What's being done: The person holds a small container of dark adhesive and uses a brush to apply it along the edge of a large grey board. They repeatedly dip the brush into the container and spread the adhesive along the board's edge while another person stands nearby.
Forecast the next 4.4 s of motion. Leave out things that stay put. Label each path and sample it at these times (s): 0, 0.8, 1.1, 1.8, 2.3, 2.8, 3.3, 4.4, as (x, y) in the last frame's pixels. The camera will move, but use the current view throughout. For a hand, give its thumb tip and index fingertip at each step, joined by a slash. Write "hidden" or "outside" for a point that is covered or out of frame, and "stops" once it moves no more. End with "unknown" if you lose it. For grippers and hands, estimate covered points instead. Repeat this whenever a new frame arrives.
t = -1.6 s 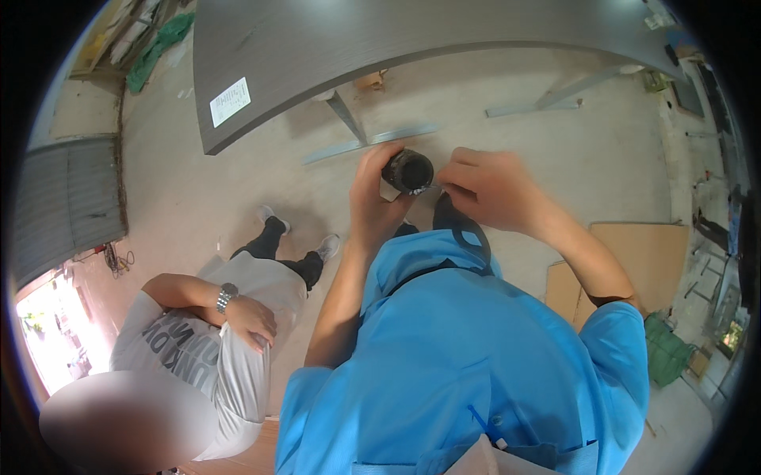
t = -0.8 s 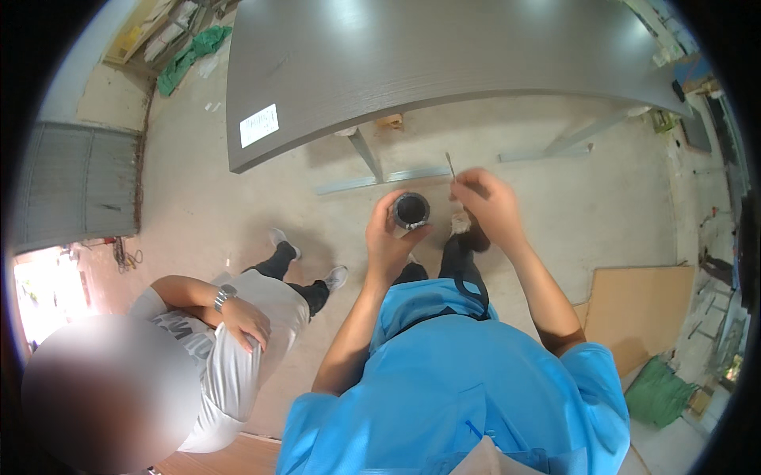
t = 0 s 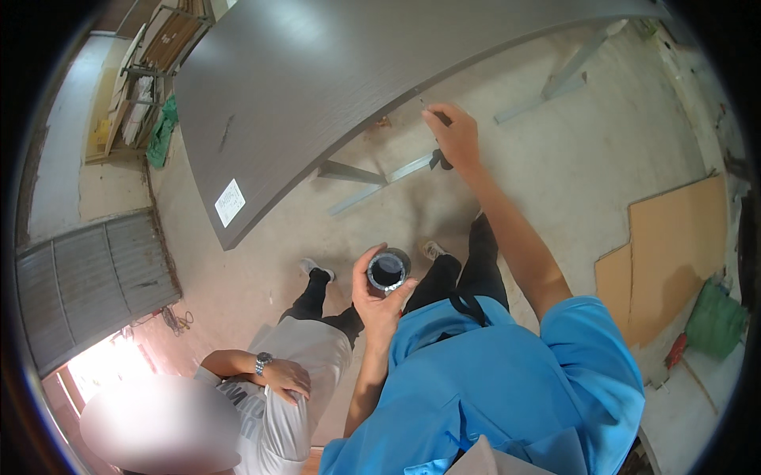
small container of dark adhesive: (388, 270) (398, 261) (402, 257) (414, 255) (451, 231) (488, 202) (525, 171) (536, 153)
thin applicator brush: (422, 102) (452, 85) (427, 96) (485, 75) (482, 75) (478, 76) (508, 65) (519, 56)
small black wiping cloth: (440, 160) (460, 139) (447, 153) (485, 128) (499, 125) (500, 127) (521, 110) (539, 105)
left hand: (418, 280)/(379, 248) (427, 272)/(390, 238) (430, 270)/(393, 234) (440, 268)/(405, 230) (480, 251)/(444, 204) unknown
right hand: (428, 114)/(430, 112) (455, 94)/(457, 94) (437, 106)/(439, 105) (477, 86)/(479, 87) (490, 85)/(491, 84) (492, 85)/(492, 85) (516, 71)/(516, 72) (531, 66)/(532, 66)

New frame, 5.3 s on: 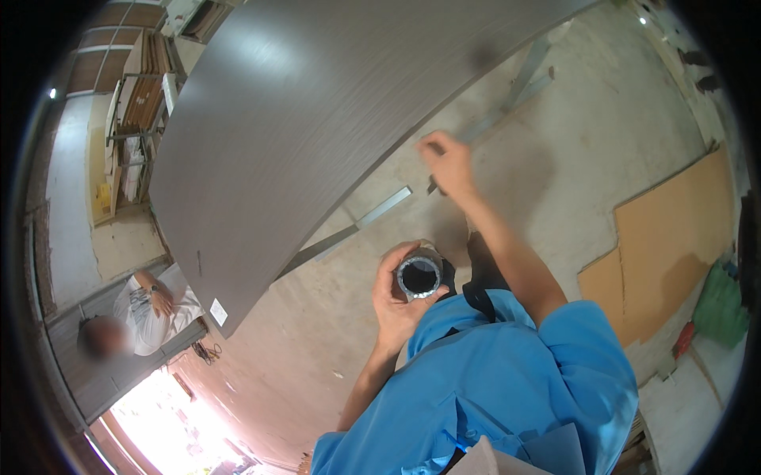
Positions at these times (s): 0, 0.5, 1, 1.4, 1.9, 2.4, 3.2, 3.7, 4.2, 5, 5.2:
small container of dark adhesive: (420, 274) (434, 264) (449, 264) (453, 256) (463, 249) (465, 243) (464, 214) (473, 217) (471, 211) (507, 138) (505, 150)
thin applicator brush: (416, 137) (445, 114) (428, 120) (444, 110) (458, 95) (510, 68) (502, 57) (467, 79) (492, 58) (520, 18) (509, 23)
small black wiping cloth: (433, 186) (458, 163) (453, 170) (468, 163) (481, 149) (514, 117) (515, 105) (498, 132) (506, 108) (531, 60) (533, 72)
left hand: (448, 290)/(412, 247) (464, 278)/(426, 234) (478, 278)/(441, 232) (485, 272)/(448, 224) (492, 267)/(457, 217) (494, 262)/(461, 212) (498, 236)/(456, 181) (503, 238)/(467, 185) (502, 233)/(462, 179) (541, 161)/(499, 104) (536, 176)/(495, 119)
right hand: (421, 143)/(425, 140) (441, 126)/(446, 125) (443, 123)/(447, 121) (453, 118)/(457, 116) (470, 103)/(471, 101) (505, 76)/(505, 75) (504, 66)/(505, 65) (483, 87)/(482, 84) (497, 64)/(497, 64) (523, 24)/(524, 24) (520, 27)/(520, 26)

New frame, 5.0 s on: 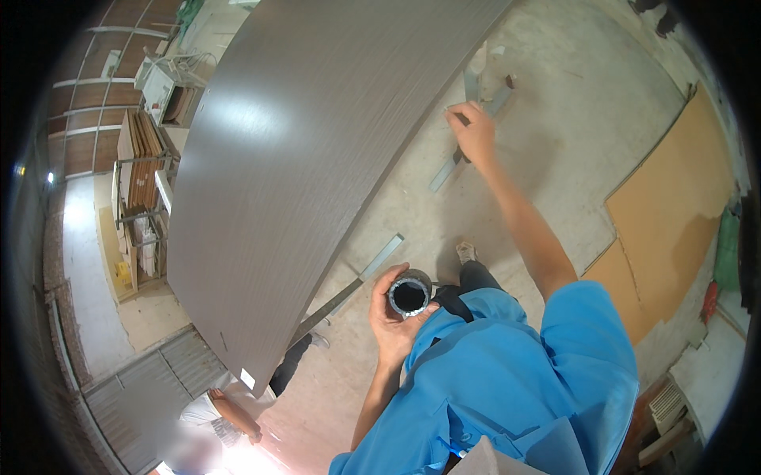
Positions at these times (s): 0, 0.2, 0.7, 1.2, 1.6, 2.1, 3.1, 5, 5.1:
small container of dark adhesive: (409, 294) (411, 300) (406, 312) (405, 319) (378, 339) (354, 389) (374, 354) (462, 224) (463, 222)
thin applicator brush: (444, 108) (433, 118) (449, 110) (420, 113) (398, 116) hidden hidden (470, 227) (473, 227)
small black wiping cloth: (459, 156) (463, 168) (468, 159) (478, 128) (439, 118) (304, 303) (405, 155) hidden hidden
left hand: (442, 302)/(402, 265) (441, 311)/(401, 276) (433, 323)/(397, 290) (431, 330)/(397, 296) (401, 348)/(368, 323) (372, 390)/(342, 379) (396, 357)/(363, 340) (477, 234)/(452, 205) (477, 234)/(452, 205)
right hand: (447, 114)/(448, 112) (444, 120)/(445, 116) (452, 122)/(453, 118) (466, 74)/(469, 68) (400, 125)/(400, 113) (292, 326)/(288, 322) (394, 133)/(392, 123) (486, 227)/(488, 224) (486, 226)/(488, 223)

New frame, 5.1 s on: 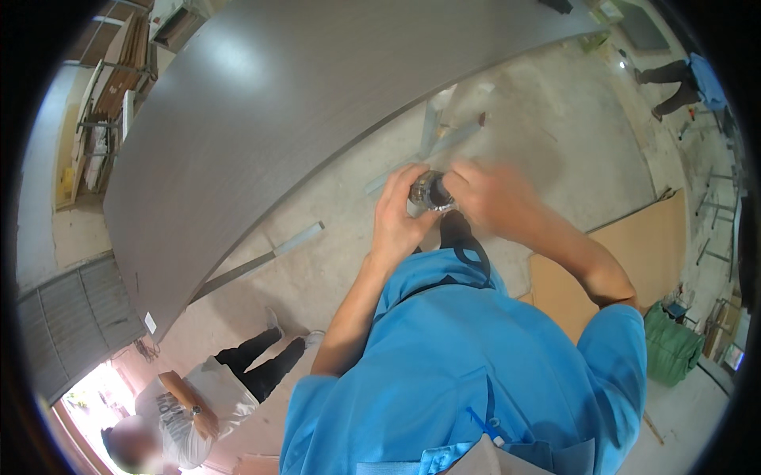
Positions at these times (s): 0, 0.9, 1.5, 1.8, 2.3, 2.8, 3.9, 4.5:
small container of dark adhesive: (432, 191) (411, 213) (382, 216) (375, 214) (387, 217) (368, 219) (384, 247) (387, 241)
thin applicator brush: (445, 196) (430, 230) (404, 229) (396, 223) (409, 231) (410, 156) (365, 142) (371, 141)
left hand: (442, 210)/(427, 169) (415, 226)/(403, 189) (397, 231)/(373, 198) (391, 229)/(365, 197) (400, 233)/(378, 197) (389, 233)/(361, 201) (406, 264)/(379, 225) (411, 259)/(382, 219)
right hand: (459, 199)/(463, 196) (453, 236)/(455, 236) (420, 234)/(414, 228) (411, 227)/(406, 217) (430, 236)/(422, 228) (416, 170)/(417, 164) (370, 150)/(373, 144) (378, 146)/(380, 141)

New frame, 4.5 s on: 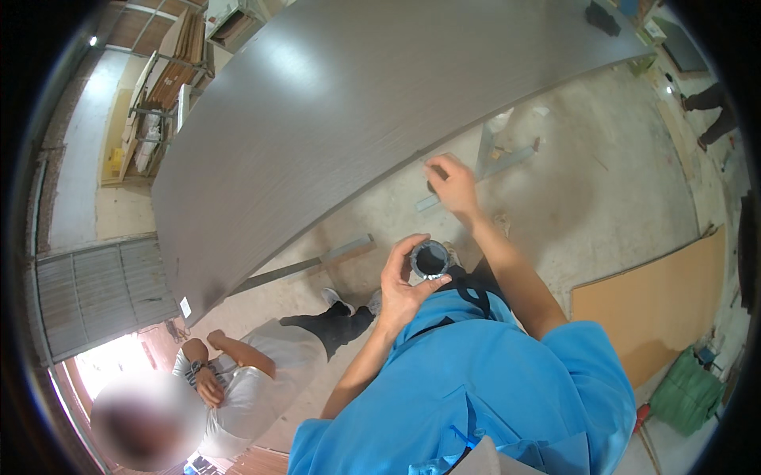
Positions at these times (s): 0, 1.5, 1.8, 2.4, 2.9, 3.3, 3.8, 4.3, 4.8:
thin applicator brush: (423, 160) (490, 121) (473, 137) (431, 145) (421, 147) (428, 148) (444, 140) (468, 127) (485, 118)
small black wiping cloth: (432, 188) (492, 149) (481, 180) (439, 172) (434, 181) (438, 176) (456, 183) (473, 174) (487, 164)
left hand: (451, 280)/(427, 238) (443, 275)/(421, 234) (450, 271)/(425, 228) (451, 274)/(422, 232) (452, 273)/(421, 235) (452, 273)/(423, 234) (454, 273)/(427, 232) (454, 270)/(427, 232) (451, 263)/(426, 226)
right hand: (429, 165)/(432, 160) (490, 128)/(494, 127) (474, 143)/(478, 141) (436, 151)/(440, 148) (431, 151)/(434, 148) (437, 152)/(440, 150) (452, 142)/(456, 140) (471, 131)/(475, 130) (485, 123)/(488, 121)

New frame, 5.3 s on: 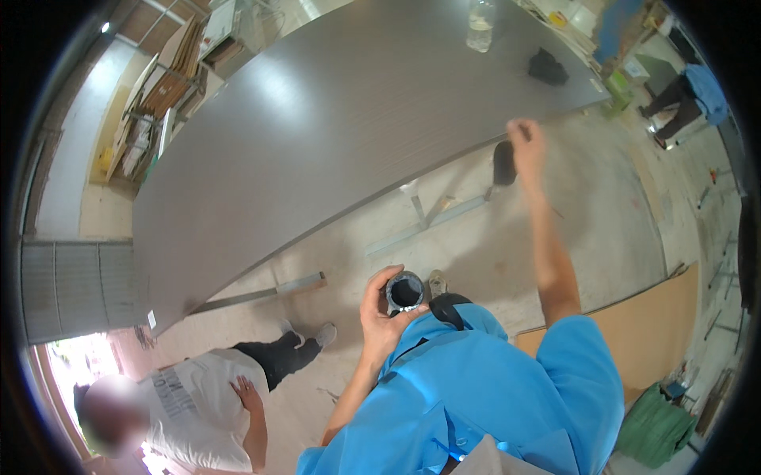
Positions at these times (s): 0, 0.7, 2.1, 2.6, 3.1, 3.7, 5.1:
small container of dark adhesive: (404, 291) (363, 319) (323, 342) (317, 344) (319, 336) (404, 282) (499, 212)
small black wiping cloth: (504, 164) (389, 163) (309, 211) (276, 232) (336, 193) (510, 121) (573, 193)
left hand: (429, 309)/(400, 269) (390, 328)/(352, 299) (346, 351)/(314, 325) (339, 351)/(305, 328) (343, 346)/(314, 318) (429, 297)/(399, 260) (499, 232)/(498, 188)
right hand: (511, 122)/(515, 122) (370, 183)/(373, 175) (312, 223)/(311, 223) (266, 249)/(265, 246) (336, 205)/(337, 200) (520, 102)/(523, 101) (531, 223)/(531, 217)

